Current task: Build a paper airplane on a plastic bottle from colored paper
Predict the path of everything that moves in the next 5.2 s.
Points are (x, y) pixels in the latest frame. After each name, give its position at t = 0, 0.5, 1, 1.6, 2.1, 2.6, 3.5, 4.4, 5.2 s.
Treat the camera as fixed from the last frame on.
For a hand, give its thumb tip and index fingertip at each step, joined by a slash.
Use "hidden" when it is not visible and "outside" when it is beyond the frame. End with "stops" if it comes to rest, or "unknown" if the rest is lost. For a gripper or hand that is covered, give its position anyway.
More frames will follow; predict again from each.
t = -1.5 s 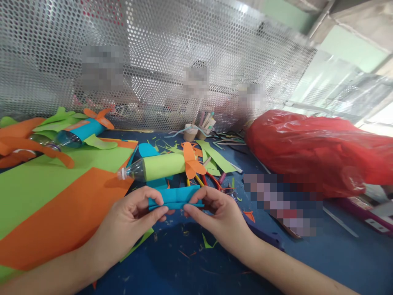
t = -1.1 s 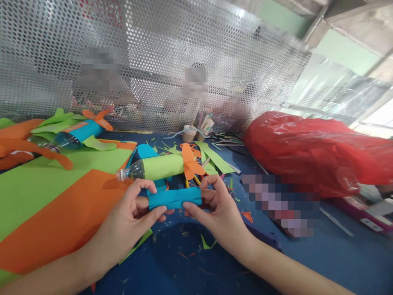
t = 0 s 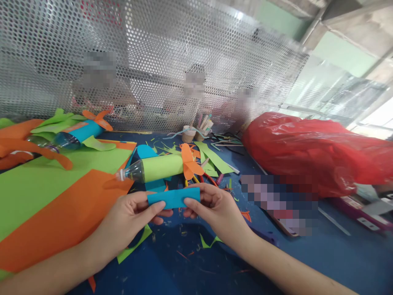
blue paper piece: (174, 198) (171, 207) (172, 209) (173, 208) (170, 202) (176, 197) (174, 217) (172, 207) (172, 211)
left hand: (168, 203)/(171, 201) (173, 218)/(172, 202) (171, 214)/(171, 212) (175, 213)/(177, 215) (175, 210)/(177, 210) (175, 210)/(176, 209) (177, 209)/(177, 226) (176, 210)/(170, 198) (175, 205)/(171, 207)
right hand: (183, 199)/(183, 193) (179, 206)/(182, 205) (169, 225)/(174, 213) (173, 218)/(173, 216) (178, 205)/(178, 217) (182, 198)/(182, 209) (181, 207)/(188, 219) (186, 207)/(191, 214) (174, 221)/(181, 215)

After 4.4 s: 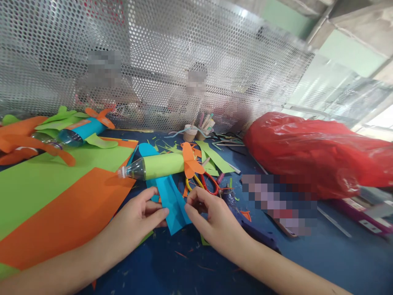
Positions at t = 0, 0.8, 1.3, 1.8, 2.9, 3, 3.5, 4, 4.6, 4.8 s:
blue paper piece: (173, 205) (172, 208) (164, 213) (161, 208) (177, 229) (170, 239) (177, 213) (176, 207) (148, 155) (138, 141)
yellow and red scissors: (202, 181) (202, 181) (197, 183) (210, 165) (211, 198) (211, 206) (217, 191) (217, 188) (200, 205) (191, 218)
left hand: (177, 208)/(171, 196) (176, 202)/(172, 204) (172, 197)/(170, 202) (169, 197)/(168, 197) (171, 197)/(181, 200) (174, 200)/(184, 203) (168, 190)/(176, 202) (176, 202)/(168, 205) (148, 154)/(148, 155) (135, 138)/(139, 136)
right hand: (187, 205)/(191, 211) (175, 219)/(182, 213) (198, 185)/(204, 184) (204, 167)/(209, 175) unknown

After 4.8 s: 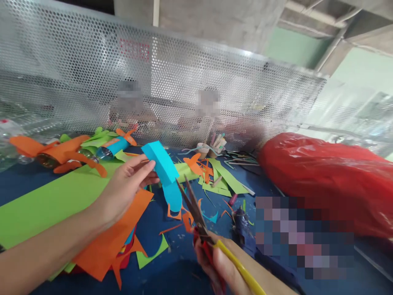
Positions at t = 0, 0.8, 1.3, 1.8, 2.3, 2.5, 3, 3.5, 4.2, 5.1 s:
blue paper piece: (161, 163) (172, 175) (174, 181) (174, 182) (175, 180) (175, 180) (176, 179) (175, 179) (174, 181) (183, 197)
left hand: (160, 162)/(162, 159) (168, 170)/(174, 168) (169, 175)/(170, 182) (169, 174)/(170, 182) (170, 174)/(173, 180) (169, 175)/(172, 182) (170, 174)/(174, 178) (170, 174)/(176, 176) (170, 172)/(174, 170) (178, 189)/(165, 199)
right hand: (200, 242)/(195, 258) (209, 252)/(210, 274) (213, 261)/(208, 276) (210, 255)/(209, 270) (212, 261)/(211, 274) (212, 262)/(214, 273) (214, 260)/(215, 276) (212, 262)/(218, 271) (207, 264)/(213, 273) (212, 274)/(209, 270)

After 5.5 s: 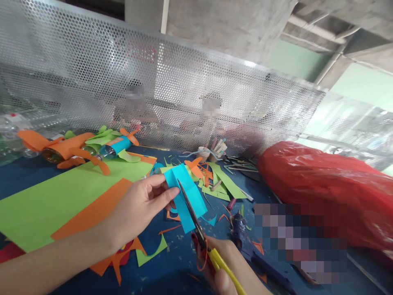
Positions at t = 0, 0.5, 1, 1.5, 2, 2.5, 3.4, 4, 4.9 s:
blue paper piece: (185, 197) (183, 196) (181, 197) (185, 204) (185, 205) (185, 205) (183, 214) (187, 222) (159, 200)
yellow and red scissors: (203, 242) (204, 242) (202, 240) (203, 243) (202, 243) (203, 242) (203, 248) (201, 252) (217, 204)
left hand: (180, 189)/(166, 198) (180, 189)/(179, 190) (174, 178)/(176, 168) (178, 187)/(178, 168) (177, 188)/(178, 171) (178, 188)/(179, 170) (178, 204)/(182, 193) (176, 215)/(181, 203) (167, 186)/(160, 192)
right hand: (219, 273)/(213, 269) (215, 273)/(215, 275) (212, 271)/(207, 274) (213, 272)/(196, 269) (215, 264)/(211, 268) (212, 268)/(213, 269) (223, 283)/(210, 280) (218, 278)/(210, 279) (212, 208)/(219, 218)

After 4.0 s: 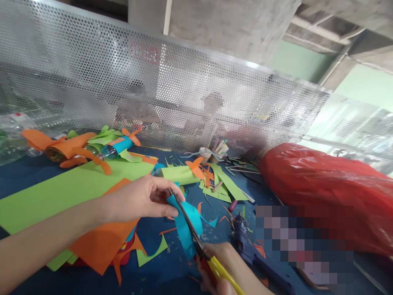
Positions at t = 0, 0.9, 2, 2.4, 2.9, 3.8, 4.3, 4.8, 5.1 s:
blue paper piece: (187, 223) (160, 200) (177, 193) (195, 207) (199, 210) (244, 158) (230, 163) (193, 199) (196, 204)
yellow and red scissors: (202, 253) (218, 205) (207, 179) stops
green paper-wrapped bottle airplane: (179, 175) (179, 175) (179, 175) (179, 175) (186, 185) (197, 175) (207, 196) (207, 221) (209, 225)
left hand: (177, 216)/(182, 203) (168, 186)/(161, 192) (170, 194)/(177, 184) (160, 175)/(158, 169) (162, 191)/(163, 174) (168, 190)/(167, 172) (172, 204)/(172, 182) (171, 229)/(175, 182) (169, 238)/(182, 191)
right hand: (219, 280)/(210, 281) (213, 209)/(220, 220) (188, 191)/(189, 191) (209, 201)/(203, 202) (213, 203)/(208, 199) (264, 158)/(258, 155) (250, 161)/(246, 161) (205, 190)/(201, 192) (210, 195)/(204, 197)

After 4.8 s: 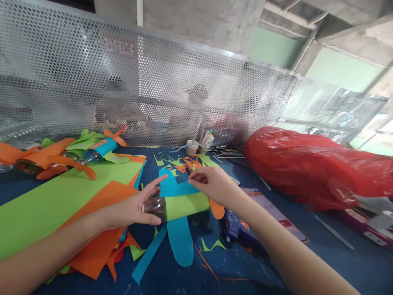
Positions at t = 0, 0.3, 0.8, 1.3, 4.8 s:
blue paper piece: (181, 189) (184, 194) (185, 199) (184, 199) (163, 185)
green paper-wrapped bottle airplane: (185, 206) (187, 209) (189, 210) (188, 209) (177, 197)
left hand: (161, 220)/(164, 177) (160, 229)/(171, 184) (161, 230)/(175, 199) (167, 218)/(174, 200) (152, 187)/(155, 185)
right hand: (191, 179)/(188, 182) (197, 183)/(192, 186) (196, 190)/(193, 193) (195, 190)/(192, 192) unknown

